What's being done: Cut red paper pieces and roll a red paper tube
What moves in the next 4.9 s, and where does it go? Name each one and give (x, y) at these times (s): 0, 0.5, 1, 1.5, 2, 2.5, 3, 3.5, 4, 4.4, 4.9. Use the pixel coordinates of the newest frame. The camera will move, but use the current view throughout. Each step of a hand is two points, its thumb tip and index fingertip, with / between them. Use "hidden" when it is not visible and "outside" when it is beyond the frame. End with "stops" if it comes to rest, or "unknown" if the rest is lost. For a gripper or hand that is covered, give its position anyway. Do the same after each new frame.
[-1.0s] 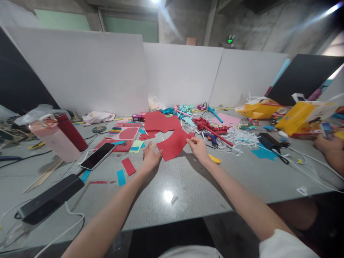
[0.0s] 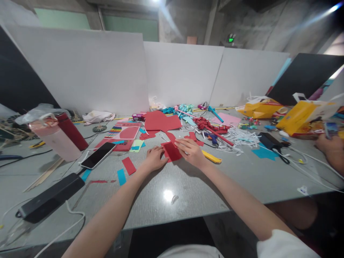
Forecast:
right hand: (180, 150)/(173, 144) (176, 158)/(169, 157) (175, 159)/(169, 159) (174, 161)/(168, 160) (173, 161)/(168, 160) (173, 162)/(167, 160) (173, 163)/(167, 161) (172, 163)/(167, 161) (172, 163)/(166, 162) (171, 163)/(166, 160) (180, 146)/(181, 145)

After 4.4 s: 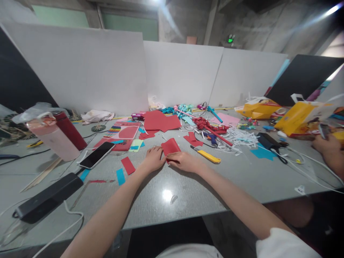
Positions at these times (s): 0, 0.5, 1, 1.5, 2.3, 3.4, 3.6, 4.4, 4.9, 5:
red paper sheet: (171, 148) (172, 150) (172, 145) (172, 140) (175, 145) (175, 146) stops
left hand: (165, 157)/(165, 151) (166, 157)/(166, 150) (166, 152)/(162, 141) (165, 145)/(166, 145) (166, 151)/(169, 149) (167, 152)/(169, 154) (167, 152)/(169, 155) (166, 156)/(171, 155) (168, 156)/(168, 158) (169, 156)/(169, 158)
right hand: (170, 163)/(165, 160) (179, 146)/(180, 145) (178, 148)/(179, 142) (178, 147)/(178, 142) (177, 150)/(176, 144) (179, 145)/(178, 143) (179, 145)/(179, 144) (182, 142)/(185, 147) (185, 139)/(193, 147) (186, 139)/(193, 147)

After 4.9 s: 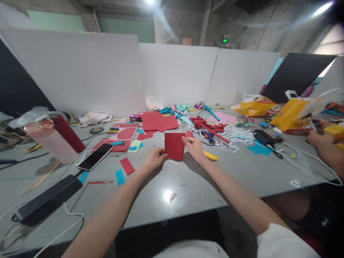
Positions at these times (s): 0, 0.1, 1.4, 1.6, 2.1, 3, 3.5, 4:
red paper sheet: (174, 146) (174, 146) (173, 154) (173, 154) (175, 162) (175, 179) (160, 163) (166, 141)
left hand: (166, 155)/(167, 157) (167, 155)/(167, 157) (167, 147)/(168, 149) (168, 147)/(169, 149) (166, 147)/(167, 151) (172, 157)/(167, 162) (154, 146)/(153, 151) (158, 143)/(155, 146)
right hand: (183, 137)/(190, 145) (183, 137)/(190, 145) (179, 140)/(180, 147) (179, 140)/(179, 147) (175, 148)/(176, 153) (169, 163)/(180, 164) (172, 158)/(174, 166) (178, 142)/(178, 149)

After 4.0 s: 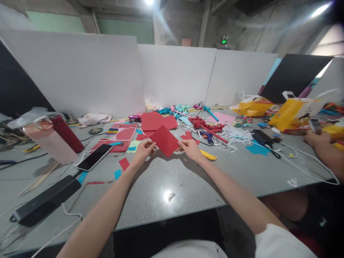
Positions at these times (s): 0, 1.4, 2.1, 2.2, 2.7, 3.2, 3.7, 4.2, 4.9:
left hand: (157, 143)/(154, 146) (163, 151)/(164, 149) (168, 149)/(166, 149) (168, 149)/(166, 150) (168, 150)/(166, 150) (166, 149)/(163, 150) (165, 148)/(161, 148) (164, 147)/(160, 148) (166, 151)/(164, 148)
right hand: (176, 142)/(177, 149) (174, 150)/(177, 153) (171, 149)/(171, 147) (171, 148)/(171, 147) (175, 143)/(178, 149) (180, 139)/(177, 142) (180, 139)/(178, 146) (180, 140)/(178, 147) (176, 144)/(175, 144)

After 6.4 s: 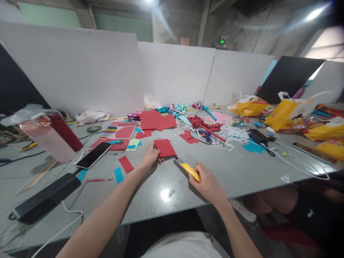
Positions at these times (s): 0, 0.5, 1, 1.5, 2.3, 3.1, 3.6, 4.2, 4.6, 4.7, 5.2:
red paper sheet: (165, 148) (167, 149) (169, 153) (168, 152) (168, 151) (168, 151) (167, 156) stops
yellow utility knife: (188, 169) (189, 170) (190, 172) (188, 173) (190, 175) (191, 172) (188, 182) (189, 182) (190, 182) (190, 182) (189, 180)
left hand: (161, 152)/(161, 144) (162, 152)/(162, 145) (158, 151)/(159, 150) (177, 164)/(182, 159) (176, 161)/(180, 157) (176, 161)/(181, 158) (174, 161)/(179, 163) (176, 161)/(178, 151) (177, 162)/(177, 150) (177, 163)/(177, 150) (176, 159)/(177, 151)
right hand: (192, 175)/(195, 176) (192, 175)/(195, 176) (190, 177)/(185, 167) (190, 178)/(184, 167) (192, 179)/(187, 170) (193, 176)/(188, 168) (191, 186)/(185, 176) (191, 186)/(185, 177) (192, 186)/(186, 177) (192, 186)/(186, 177) (191, 183)/(185, 175)

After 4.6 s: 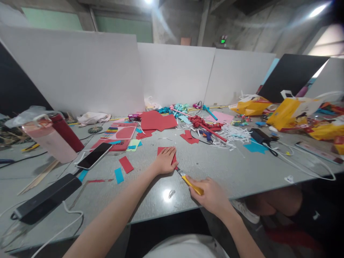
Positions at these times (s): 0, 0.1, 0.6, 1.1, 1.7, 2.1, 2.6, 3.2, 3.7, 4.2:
yellow utility knife: (189, 183) (189, 183) (189, 180) (187, 175) (185, 167) (183, 162) (182, 159) (180, 157) (179, 155) (178, 143)
right hand: (192, 187)/(186, 178) (193, 187)/(186, 177) (192, 184)/(185, 175) (190, 179)/(185, 171) (187, 171)/(183, 164) (185, 166)/(182, 160) (182, 163)/(180, 157) (181, 162)/(181, 160) (180, 160)/(181, 159) (181, 149)/(181, 147)

